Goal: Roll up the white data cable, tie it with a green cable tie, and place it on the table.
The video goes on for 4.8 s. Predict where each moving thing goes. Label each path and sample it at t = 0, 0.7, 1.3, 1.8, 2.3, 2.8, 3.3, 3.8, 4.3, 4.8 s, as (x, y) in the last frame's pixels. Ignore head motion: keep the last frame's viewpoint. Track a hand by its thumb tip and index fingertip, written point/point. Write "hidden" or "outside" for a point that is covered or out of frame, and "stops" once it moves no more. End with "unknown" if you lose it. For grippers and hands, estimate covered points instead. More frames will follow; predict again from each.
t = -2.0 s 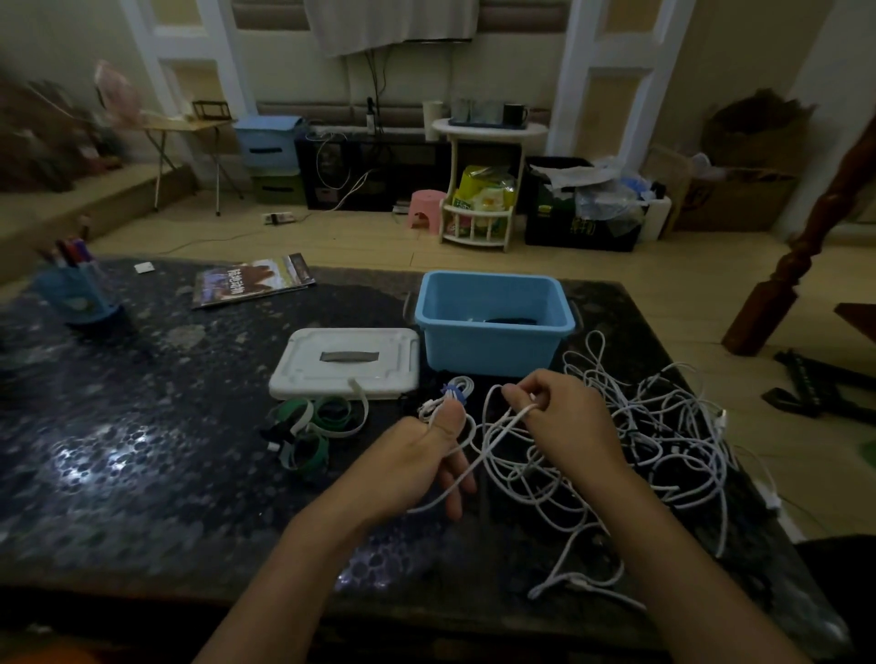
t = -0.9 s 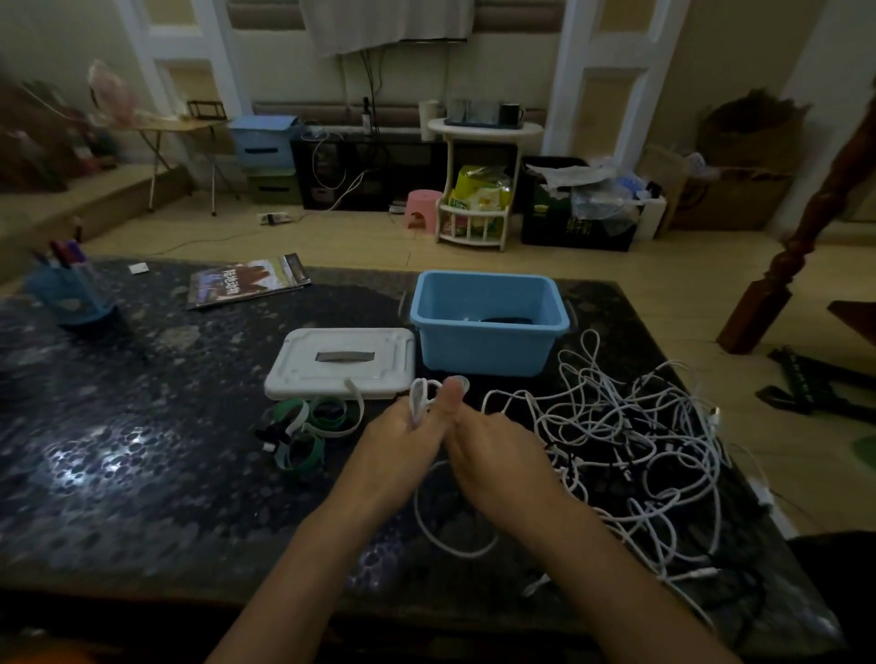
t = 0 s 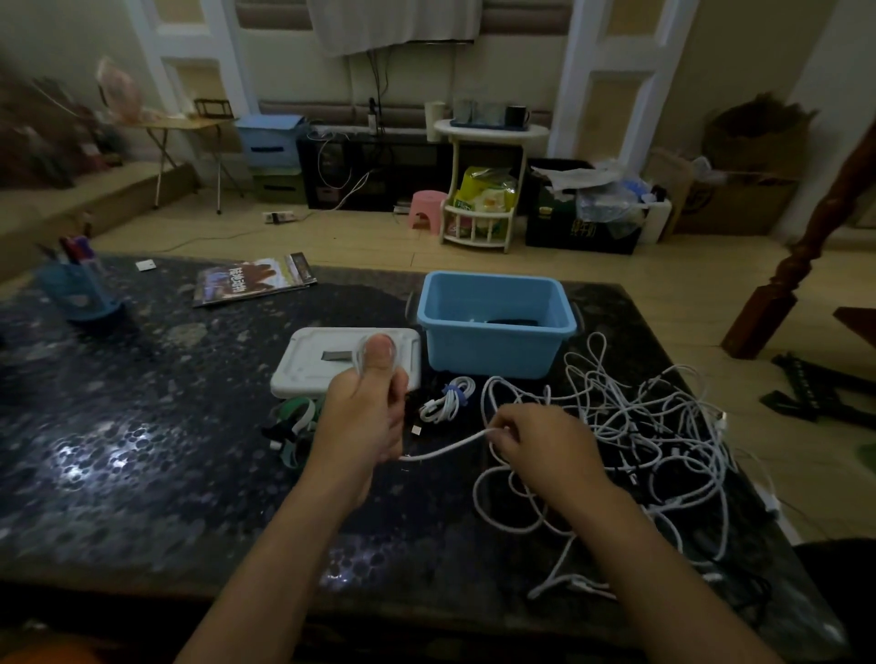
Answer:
white data cable: (424, 453) (389, 372) (439, 403) (400, 387) (422, 399) (399, 360) (396, 369) (451, 413) (388, 374) (398, 376)
left hand: (382, 332)/(401, 393) (411, 349)/(408, 407) (453, 386)/(439, 456) (427, 363)/(418, 429) (456, 379)/(457, 420) (402, 347)/(427, 401) (426, 372)/(415, 404) (461, 398)/(473, 460) (410, 357)/(405, 408) (417, 354)/(409, 406)
right hand: (485, 422)/(488, 423) (459, 453)/(450, 449) (491, 406)/(492, 417) (471, 400)/(470, 421) (449, 424)/(438, 408) (438, 464)/(452, 475) (468, 437)/(494, 455) (475, 409)/(488, 420) (476, 408)/(469, 413) (480, 397)/(465, 413)

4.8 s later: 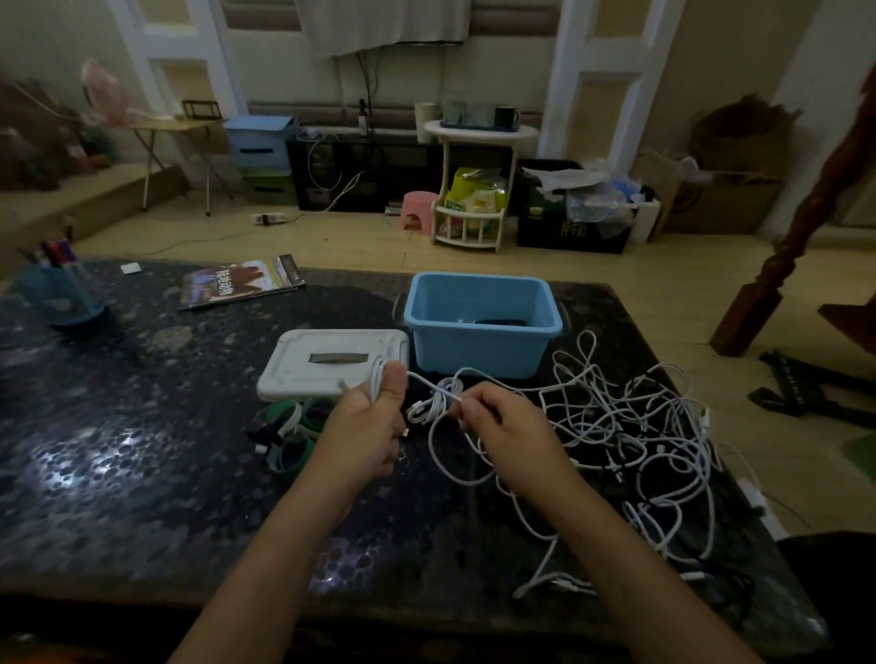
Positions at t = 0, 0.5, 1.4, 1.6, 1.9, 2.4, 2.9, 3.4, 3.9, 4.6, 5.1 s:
white data cable: (381, 378) (387, 386) (346, 367) (357, 367) (361, 368) (427, 401) (397, 379) (405, 393) (385, 384) (330, 359) (392, 380)
left hand: (399, 355)/(392, 408) (425, 382)/(431, 409) (386, 365)/(385, 387) (378, 358)/(403, 393) (380, 358)/(409, 393) (444, 406)/(459, 455) (423, 377)/(424, 415) (458, 377)/(452, 407) (391, 372)/(414, 412) (357, 345)/(387, 383) (419, 367)/(435, 416)
right hand: (464, 397)/(449, 414) (419, 430)/(401, 416) (466, 424)/(484, 442) (451, 453)/(444, 447) (445, 458)/(446, 459) (465, 409)/(470, 423) (469, 407)/(476, 432) (428, 416)/(423, 416) (430, 442)/(435, 428) (437, 475)/(443, 472) (490, 418)/(499, 436)

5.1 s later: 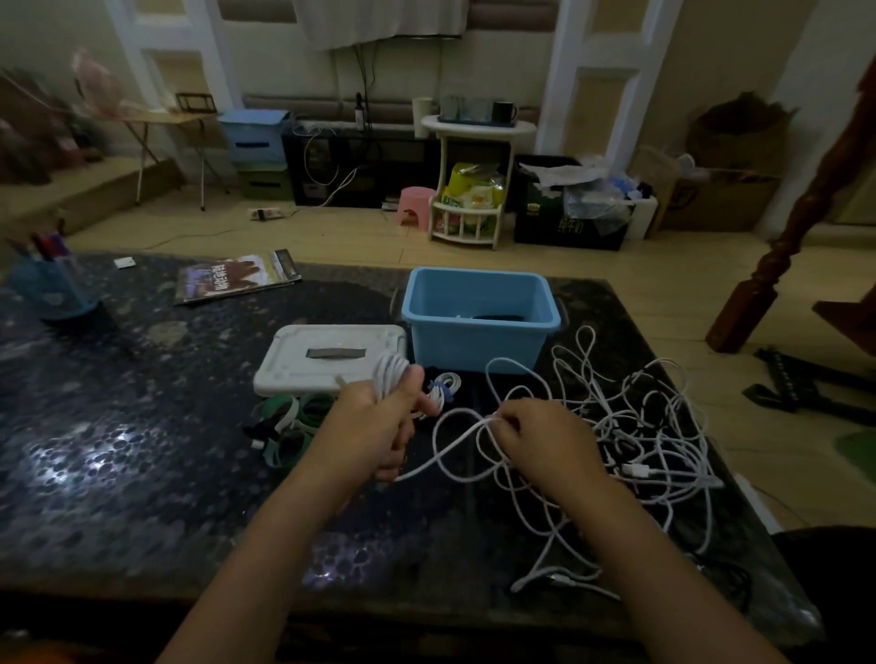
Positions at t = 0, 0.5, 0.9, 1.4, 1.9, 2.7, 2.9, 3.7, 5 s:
white data cable: (390, 375) (423, 394) (399, 376) (405, 385) (359, 362) (402, 377) (390, 372) (418, 394) (401, 378)
left hand: (418, 362)/(434, 411) (450, 384)/(436, 441) (431, 360)/(426, 410) (460, 369)/(437, 417) (385, 345)/(401, 389) (429, 403)/(414, 403) (414, 385)/(415, 404) (438, 387)/(435, 433) (427, 357)/(420, 402)
right hand: (489, 413)/(498, 431) (468, 397)/(483, 419) (479, 383)/(495, 418) (431, 417)/(426, 414) (447, 439)/(436, 441) (478, 397)/(495, 431) (466, 411)/(464, 407) (460, 438)/(460, 431) (459, 414)/(461, 412)

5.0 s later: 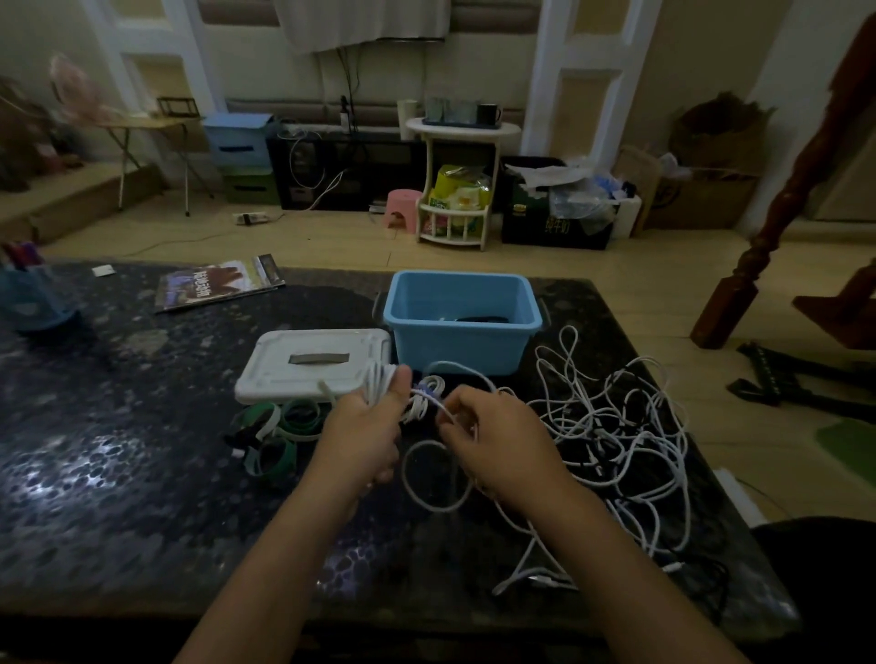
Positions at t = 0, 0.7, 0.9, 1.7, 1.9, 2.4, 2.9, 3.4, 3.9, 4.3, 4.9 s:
white data cable: (379, 383) (382, 389) (349, 373) (351, 362) (331, 355) (341, 364) (391, 392) (396, 413) (402, 432) (397, 426) (333, 460)
left hand: (403, 361)/(398, 407) (421, 384)/(406, 422) (365, 363)/(383, 401) (377, 355)/(402, 364) (361, 339)/(391, 347) (366, 346)/(392, 359) (419, 394)/(424, 387) (424, 424)/(425, 409) (402, 450)/(399, 420) (407, 450)/(407, 444) (378, 472)/(361, 495)
right hand: (438, 417)/(440, 416) (418, 416)/(406, 415) (411, 444)/(422, 442) (409, 460)/(419, 462) (449, 419)/(452, 446) (412, 431)/(405, 422) (430, 417)/(404, 371) (422, 400)/(406, 368) (391, 399)/(397, 407) (389, 396)/(384, 407) (332, 420)/(325, 432)

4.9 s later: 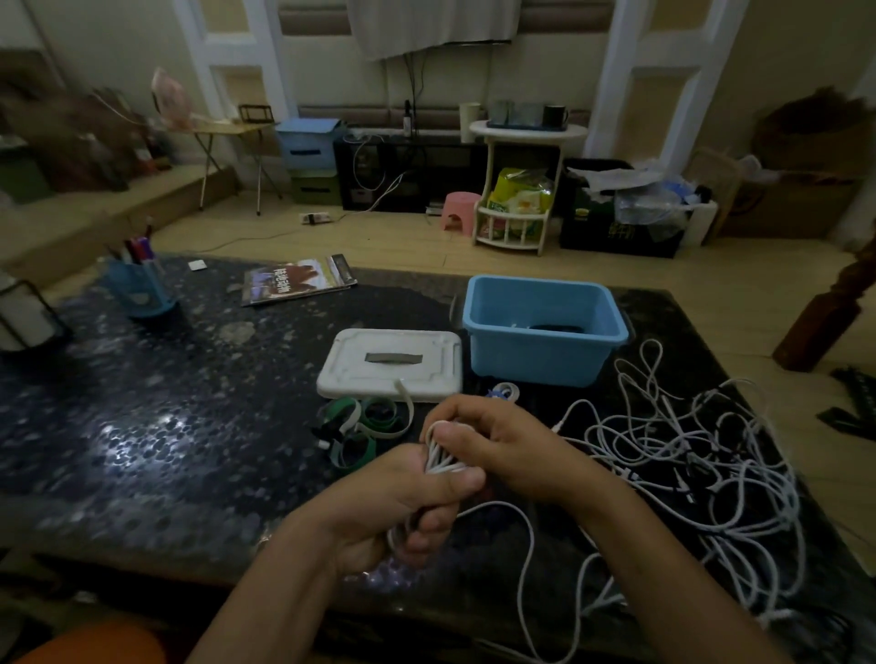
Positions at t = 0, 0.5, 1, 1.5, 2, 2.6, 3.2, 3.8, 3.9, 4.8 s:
white data cable: (438, 463) (344, 456) (260, 416) (264, 420) (299, 406) (516, 386) (535, 394) (530, 384) (530, 384) (558, 445)
green cable tie: (353, 452) (349, 451) (345, 449) (349, 441) (371, 420) (514, 390) (551, 400) (523, 405) (524, 405) (538, 442)
left hand: (484, 479)/(466, 500) (371, 464)/(349, 490) (287, 411)/(263, 454) (289, 416)/(268, 452) (326, 400)/(317, 431) (536, 401)/(546, 425) (544, 380)/(553, 418) (528, 369)/(536, 409) (522, 366)/(532, 403) (566, 425)/(553, 435)
right hand: (436, 423)/(426, 435) (395, 438)/(369, 414) (354, 429)/(367, 431) (364, 436)/(370, 428) (390, 416)/(390, 407) (522, 408)/(509, 394) (541, 416)/(560, 391) (529, 421)/(541, 406) (529, 420)/(553, 403) (573, 400)/(540, 422)

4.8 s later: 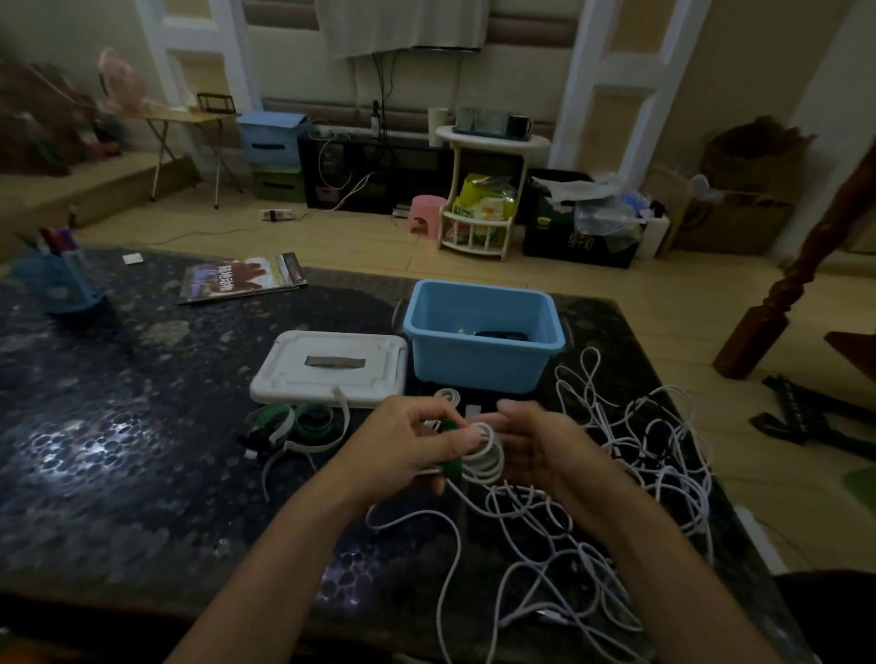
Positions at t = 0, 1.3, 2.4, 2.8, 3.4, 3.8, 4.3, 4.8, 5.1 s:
white data cable: (476, 455) (469, 500) (457, 468) (451, 460) (455, 460) (477, 456) (464, 473) (444, 459) (445, 448)
green cable tie: (450, 452) (486, 477) (460, 459) (453, 446) (452, 449) (459, 448) (455, 440) (439, 445) (438, 438)
left hand: (482, 435)/(472, 444) (489, 462)/(475, 479) (462, 453)/(472, 438) (443, 457)/(460, 443) (456, 429)/(451, 454) (469, 436)/(437, 456) (464, 453)/(447, 474) (443, 424)/(445, 436) (443, 419)/(440, 437)
right hand: (495, 408)/(463, 430) (473, 429)/(478, 424) (450, 499)/(453, 437) (436, 480)/(449, 436) (435, 481)/(452, 448) (438, 479)/(470, 456) (435, 486)/(472, 449) (437, 472)/(454, 440) (432, 459)/(452, 437)

